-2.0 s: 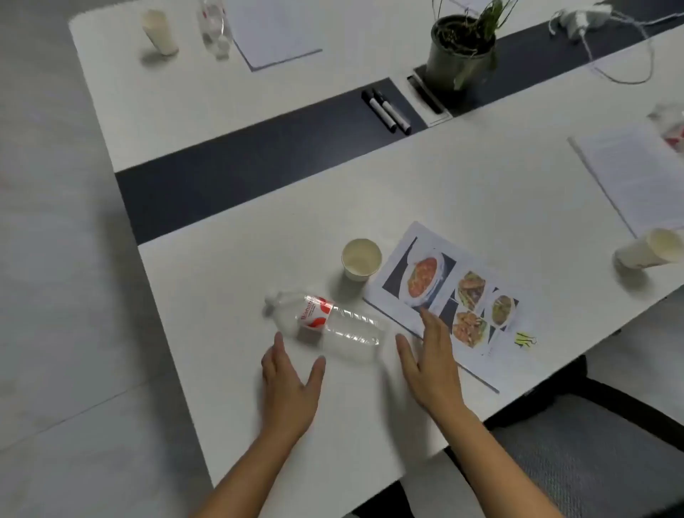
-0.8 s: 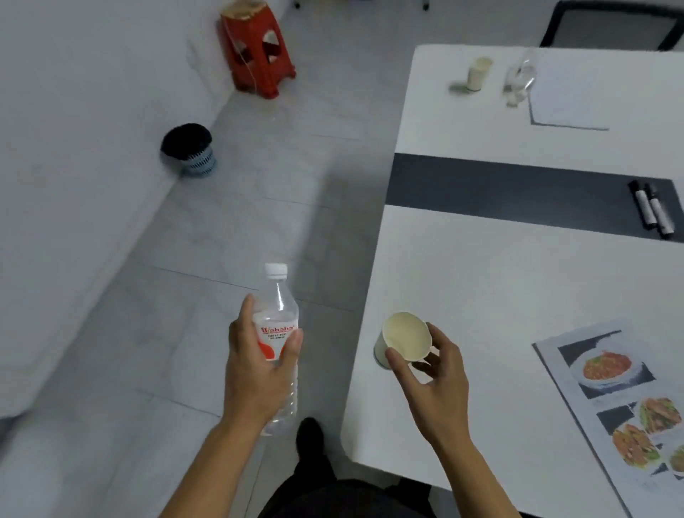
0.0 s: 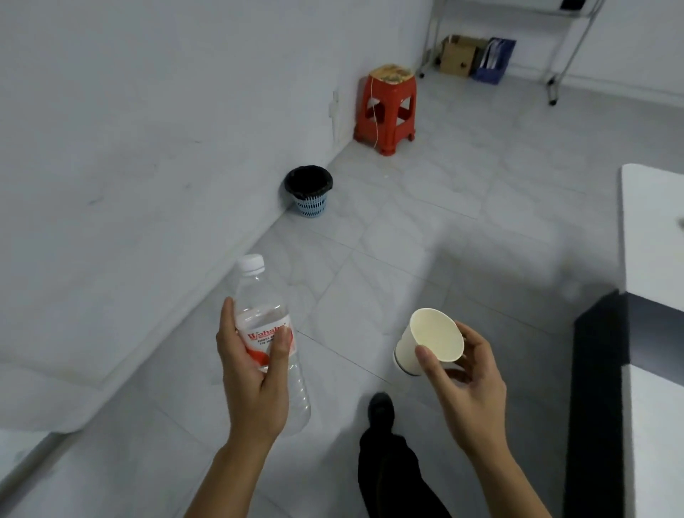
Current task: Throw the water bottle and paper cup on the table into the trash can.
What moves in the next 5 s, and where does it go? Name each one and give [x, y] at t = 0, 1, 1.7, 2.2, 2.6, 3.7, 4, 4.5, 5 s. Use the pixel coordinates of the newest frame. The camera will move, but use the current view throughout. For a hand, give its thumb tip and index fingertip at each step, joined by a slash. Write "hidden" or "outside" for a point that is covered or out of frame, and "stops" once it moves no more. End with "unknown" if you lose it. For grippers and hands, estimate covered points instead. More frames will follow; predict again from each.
clear water bottle with red label: [270, 344] [277, 61] [289, 83] [297, 163] [298, 181] [298, 42] hidden hidden hidden
white paper cup: [429, 341] [332, 63] [324, 73] [318, 164] [311, 179] hidden hidden hidden hidden
left hand: [282, 332]/[237, 298] [283, 62]/[266, 50] [296, 78]/[280, 72] [303, 158]/[292, 158] [300, 173]/[287, 176] [299, 27]/[299, 22] [339, 46]/[345, 39] [371, 121]/[388, 113] [465, 245]/[492, 240]
right hand: [422, 356]/[450, 328] [331, 66]/[342, 65] [321, 72]/[329, 78] [314, 164]/[324, 166] [316, 178]/[323, 178] [348, 37]/[362, 38] [351, 67]/[372, 76] [326, 185]/[338, 200] [406, 334]/[424, 362]

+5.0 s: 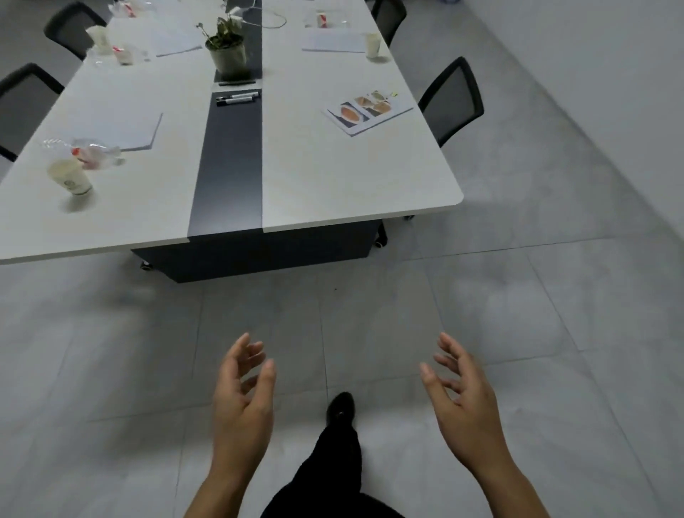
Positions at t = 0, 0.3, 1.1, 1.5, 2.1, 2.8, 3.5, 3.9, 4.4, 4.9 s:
clear water bottle with red label: [326, 19] [326, 19] [326, 19] [326, 19] [326, 19] [326, 19] [329, 13] outside outside [539, 4]
white paper cup: [372, 45] [372, 45] [372, 45] [372, 45] [372, 45] [372, 45] [366, 26] outside outside outside
left hand: [269, 361]/[252, 331] [417, 191]/[410, 165] [549, 50]/[536, 36] outside outside outside [366, 15]/[359, 21] outside outside outside
right hand: [425, 366]/[439, 333] [545, 247]/[566, 227] [643, 59]/[648, 52] outside outside outside [344, 6]/[334, 5] outside outside outside

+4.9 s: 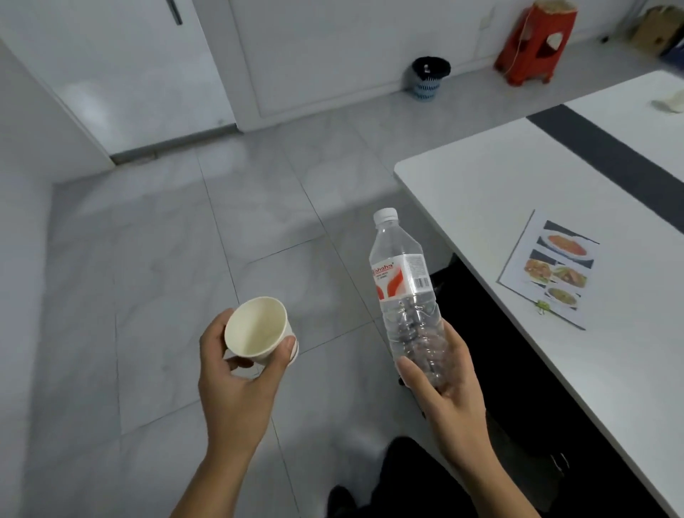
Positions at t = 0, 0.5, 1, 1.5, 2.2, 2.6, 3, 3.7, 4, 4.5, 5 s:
clear water bottle with red label: [407, 297] [353, 137] [326, 51] outside outside outside outside [440, 63] [441, 61] [441, 61] hidden
white paper cup: [261, 331] [252, 144] [249, 57] outside outside outside outside [419, 74] stops
left hand: [300, 344]/[241, 313] [274, 142]/[240, 119] [261, 46]/[240, 36] outside outside outside outside [425, 65]/[421, 64] [426, 58]/[421, 59] outside outside
right hand: [401, 364]/[433, 318] [345, 161]/[364, 142] [317, 63]/[332, 53] [360, 7]/[379, 4] outside outside outside [437, 60]/[444, 69] [438, 59]/[442, 65] outside outside

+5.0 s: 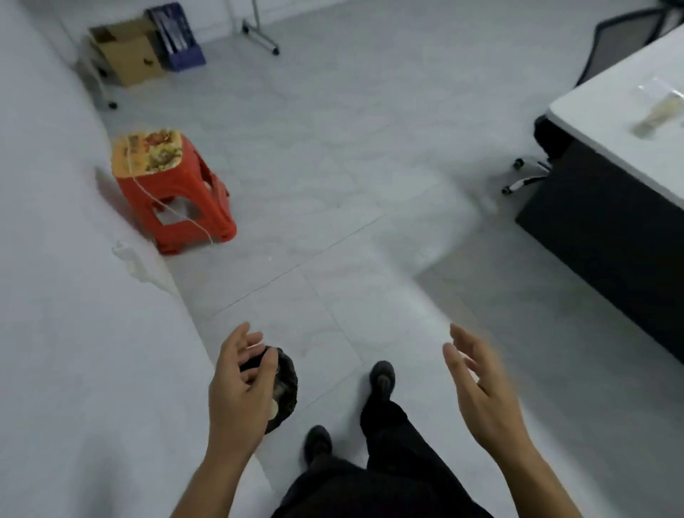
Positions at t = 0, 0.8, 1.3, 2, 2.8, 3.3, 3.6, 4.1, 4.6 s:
left hand: [272, 350]/[252, 320] outside outside outside outside outside outside outside outside
right hand: [448, 348]/[446, 324] outside outside outside outside outside outside outside outside

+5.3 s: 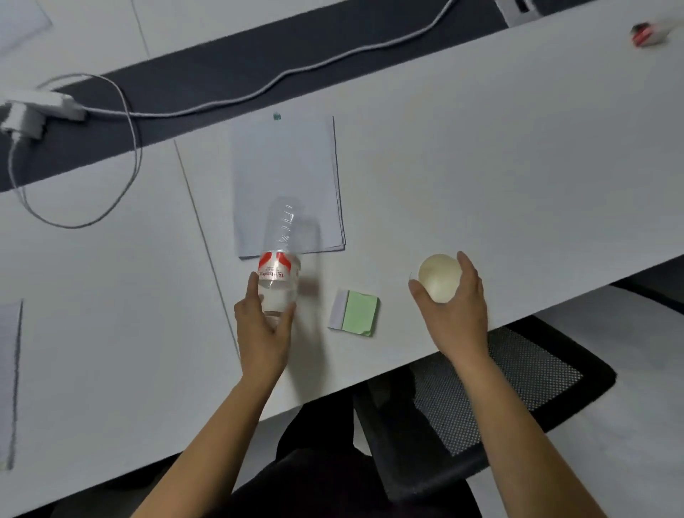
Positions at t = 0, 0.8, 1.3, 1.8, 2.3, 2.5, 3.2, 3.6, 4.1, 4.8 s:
clear water bottle with red label: [280, 260] outside outside outside outside outside outside outside outside outside
white paper cup: [439, 278] outside outside outside outside outside outside outside outside outside
left hand: [293, 302]/[252, 273] outside outside unknown
right hand: [414, 281]/[461, 251] outside outside outside outside outside outside outside outside outside

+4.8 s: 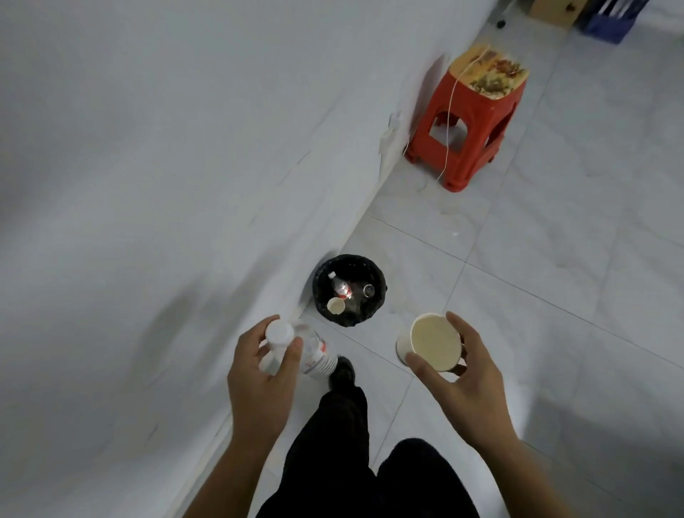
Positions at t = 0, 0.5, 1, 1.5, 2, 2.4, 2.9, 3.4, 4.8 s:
clear water bottle with red label: [306, 349] [327, 275] [336, 295] [340, 304] [340, 304] hidden hidden hidden hidden
white paper cup: [430, 343] [377, 281] [361, 299] [357, 300] [357, 300] hidden hidden hidden hidden
left hand: [295, 341]/[278, 318] [331, 253]/[322, 247] [338, 275]/[326, 272] [343, 228]/[334, 223] [421, 189]/[422, 150] [638, 513]/outside unknown
right hand: [411, 361]/[445, 314] [367, 276]/[386, 264] [356, 300]/[372, 292] [412, 233]/[417, 232] [541, 283]/[574, 267] outside unknown

